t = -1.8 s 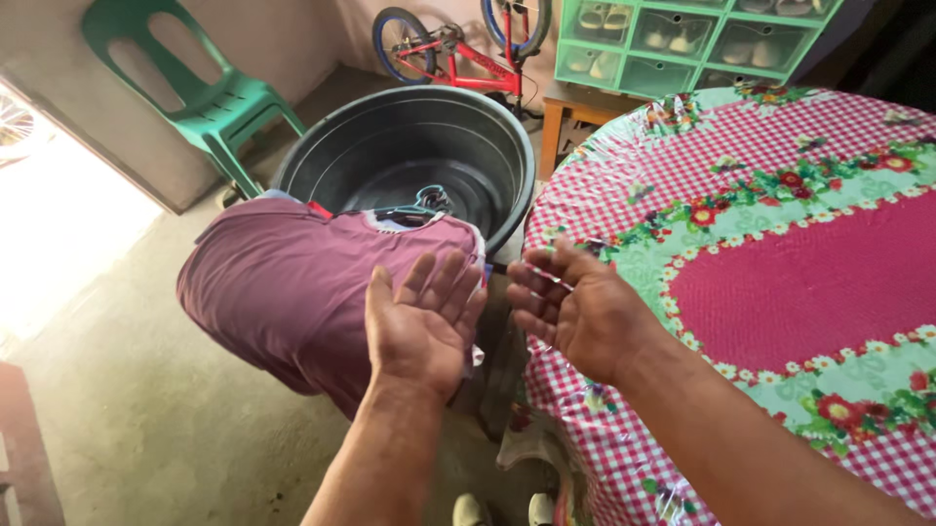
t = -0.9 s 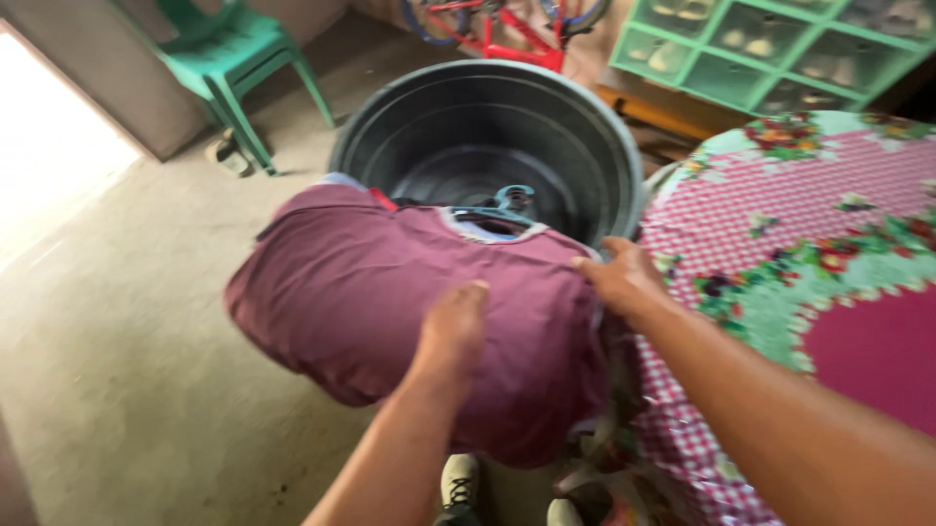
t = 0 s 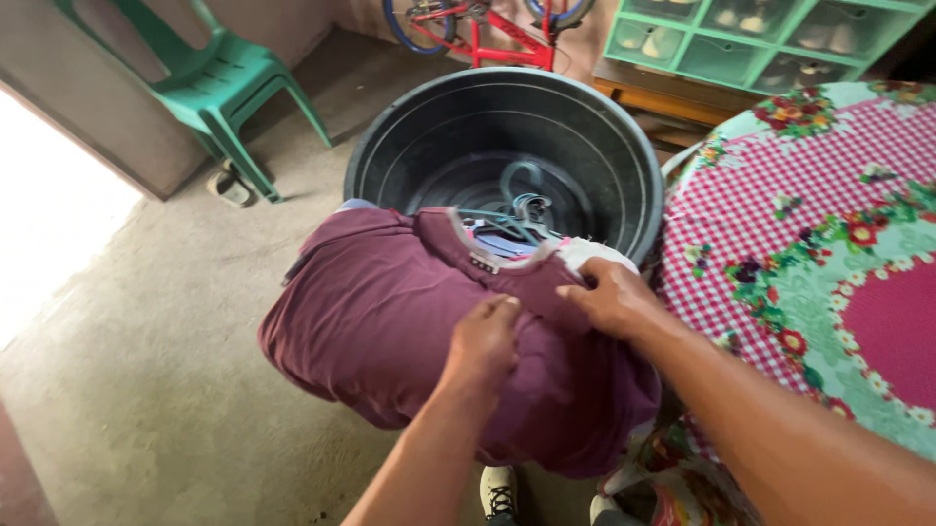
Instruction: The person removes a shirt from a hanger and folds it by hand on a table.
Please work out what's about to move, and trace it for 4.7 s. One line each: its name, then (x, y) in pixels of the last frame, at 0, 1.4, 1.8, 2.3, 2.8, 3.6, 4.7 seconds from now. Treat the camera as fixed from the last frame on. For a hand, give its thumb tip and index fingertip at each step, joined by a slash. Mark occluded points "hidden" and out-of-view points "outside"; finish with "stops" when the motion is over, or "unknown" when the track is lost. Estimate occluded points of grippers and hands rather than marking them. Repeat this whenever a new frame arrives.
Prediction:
mauve T-shirt with grey trim: (439, 333) (593, 348) (749, 387) outside outside outside outside
blue plastic hanger: (509, 222) (736, 169) outside outside outside outside outside
left hand: (513, 302)/(520, 302) (602, 163)/(582, 166) outside outside outside outside outside
right hand: (559, 289)/(576, 275) (907, 314)/(841, 295) outside outside outside outside outside

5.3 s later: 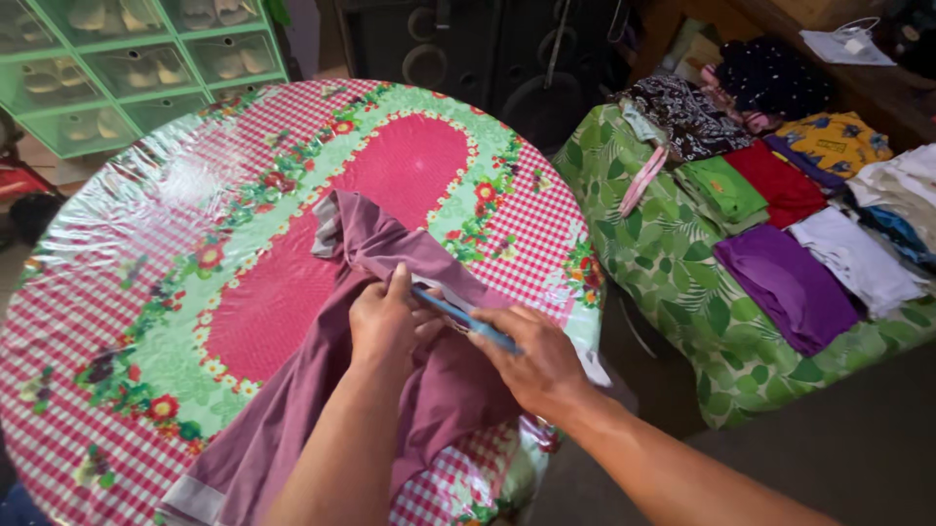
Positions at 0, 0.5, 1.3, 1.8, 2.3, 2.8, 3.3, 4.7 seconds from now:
mauve T-shirt with grey trim: (402, 365) (389, 371) (389, 373) (372, 341) (372, 341) (372, 341) hidden hidden
blue plastic hanger: (465, 317) (490, 280) (411, 265) (455, 220) (654, 246) (913, 335) outside outside
left hand: (397, 267)/(409, 283) (335, 266)/(326, 286) (368, 271)/(379, 277) (417, 244)/(429, 253) (517, 219)/(522, 231) (770, 259)/(779, 253) (881, 326)/(888, 330) outside
right hand: (475, 338)/(478, 315) (520, 294)/(507, 300) (505, 321)/(508, 312) (583, 271)/(567, 274) (799, 309)/(776, 313) outside outside outside

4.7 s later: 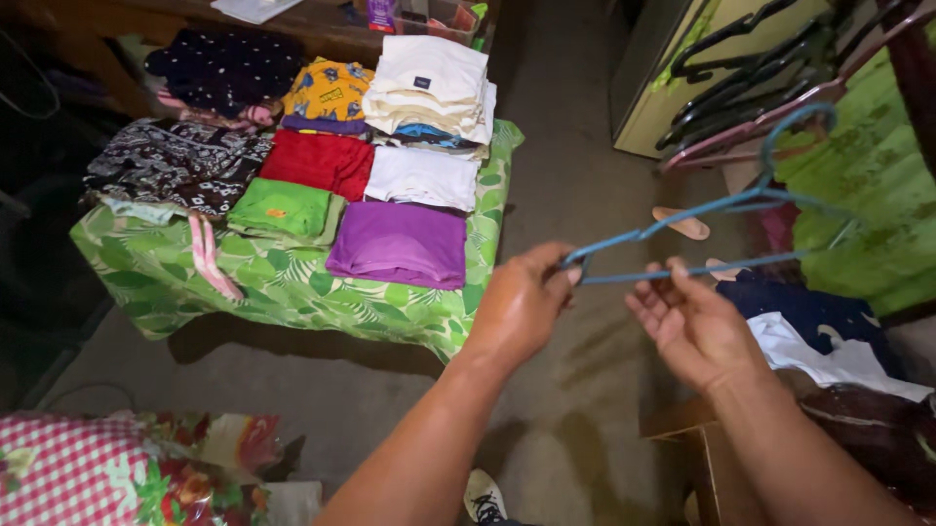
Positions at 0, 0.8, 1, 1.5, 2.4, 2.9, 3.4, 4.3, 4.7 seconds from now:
blue plastic hanger: (731, 226) (849, 130) (857, 125) (856, 136) (814, 123) (795, 145) (795, 145) hidden hidden
left hand: (575, 273)/(575, 262) (717, 175)/(730, 159) (731, 168)/(742, 154) (746, 156)/(749, 140) (719, 176)/(704, 168) (616, 193)/(615, 205) (323, 248)/(385, 237) outside outside
right hand: (680, 267)/(669, 268) (782, 179)/(764, 185) (790, 172)/(772, 180) (788, 177)/(764, 185) (760, 191)/(738, 199) (678, 222)/(657, 223) (527, 199)/(467, 224) outside outside

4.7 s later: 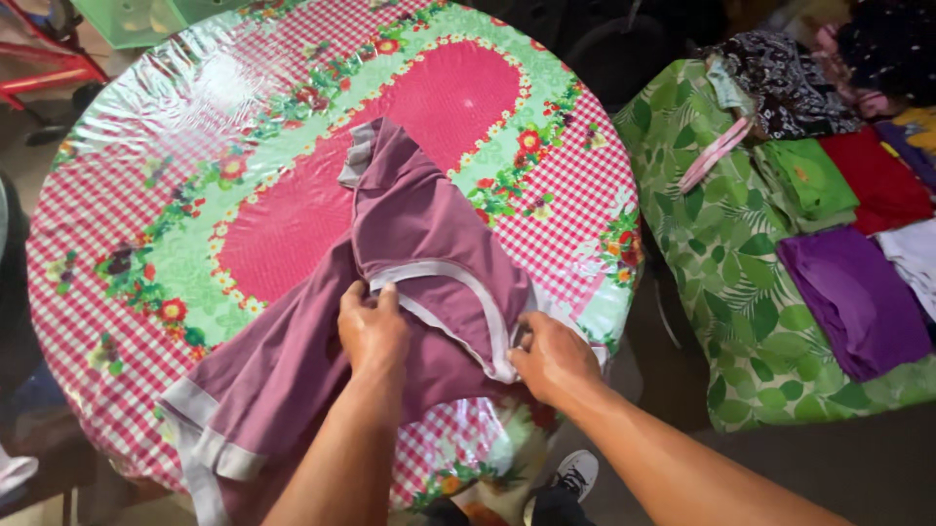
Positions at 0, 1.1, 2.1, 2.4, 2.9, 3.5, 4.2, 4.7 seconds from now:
mauve T-shirt with grey trim: (358, 329) (365, 349) (357, 335) (369, 324) (389, 312) (376, 324) (387, 324) (382, 334)
left hand: (390, 284)/(362, 283) (337, 218)/(351, 226) (302, 171)/(335, 177) (285, 190)/(234, 181) (287, 193)/(316, 207) (300, 190)/(345, 197) (358, 173)/(371, 190) (350, 166)/(361, 194)
right hand: (509, 352)/(525, 321) (395, 263)/(389, 262) (394, 237)/(414, 233) (471, 172)/(424, 184) (505, 186)/(465, 203) (443, 200)/(443, 214) (496, 160)/(482, 177) (424, 227)/(440, 219)

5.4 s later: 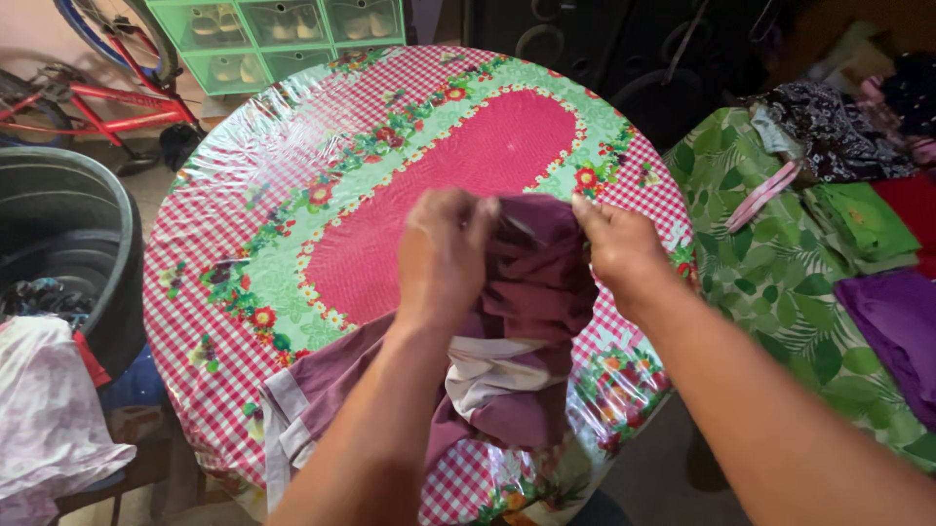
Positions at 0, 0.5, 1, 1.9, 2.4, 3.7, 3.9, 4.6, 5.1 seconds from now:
mauve T-shirt with grey trim: (490, 333) (483, 331) (487, 327) (476, 326) (483, 313) (505, 299) (509, 291) (519, 296) (492, 309)
left hand: (496, 203)/(477, 212) (487, 161)/(486, 200) (512, 225)/(482, 193) (440, 159)/(464, 179) (500, 212)/(479, 204) (496, 248)/(493, 295) (520, 253)/(521, 285) (439, 256)/(445, 254) (469, 211)/(493, 220)
right hand: (574, 195)/(556, 216) (517, 224)/(514, 214) (578, 185)/(563, 193) (509, 249)/(519, 222) (537, 156)/(548, 175) (605, 183)/(579, 179) (603, 196)/(582, 195) (647, 245)/(623, 241) (521, 256)/(533, 220)

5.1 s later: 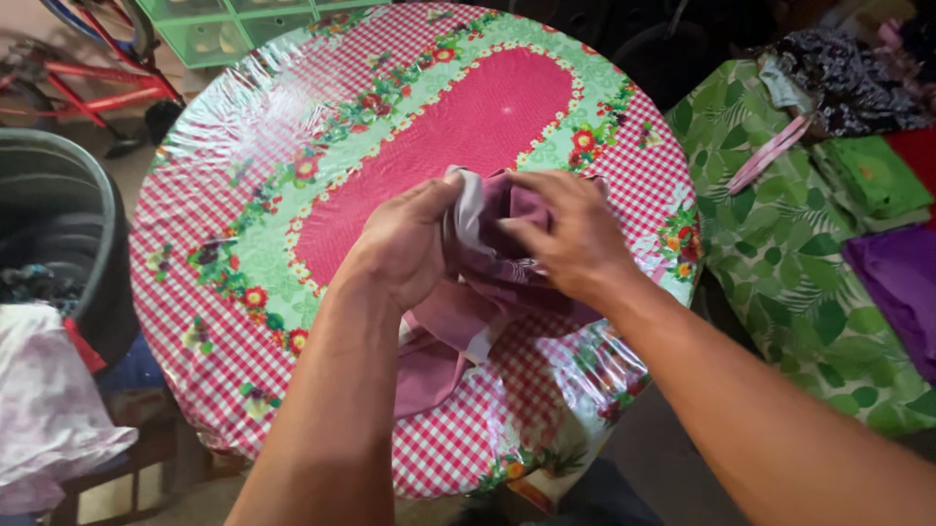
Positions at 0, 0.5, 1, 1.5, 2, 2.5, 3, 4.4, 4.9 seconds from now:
mauve T-shirt with grey trim: (483, 278) (482, 285) (474, 261) (477, 285) (490, 279) (477, 270) (498, 274) (495, 296) (485, 301)
left hand: (452, 176)/(479, 184) (389, 160)/(343, 153) (370, 179)/(395, 186) (462, 214)/(445, 206) (436, 148)/(452, 172) (346, 186)/(356, 205) (478, 188)/(471, 206) (483, 128)/(473, 150) (448, 212)/(416, 209)
right hand: (510, 221)/(522, 182) (507, 160)/(498, 181) (582, 124)/(563, 144) (559, 137)/(532, 156) (517, 146)/(543, 178) (598, 154)/(580, 170) (588, 137)/(556, 155) (552, 173)/(555, 176) (523, 248)/(524, 230)

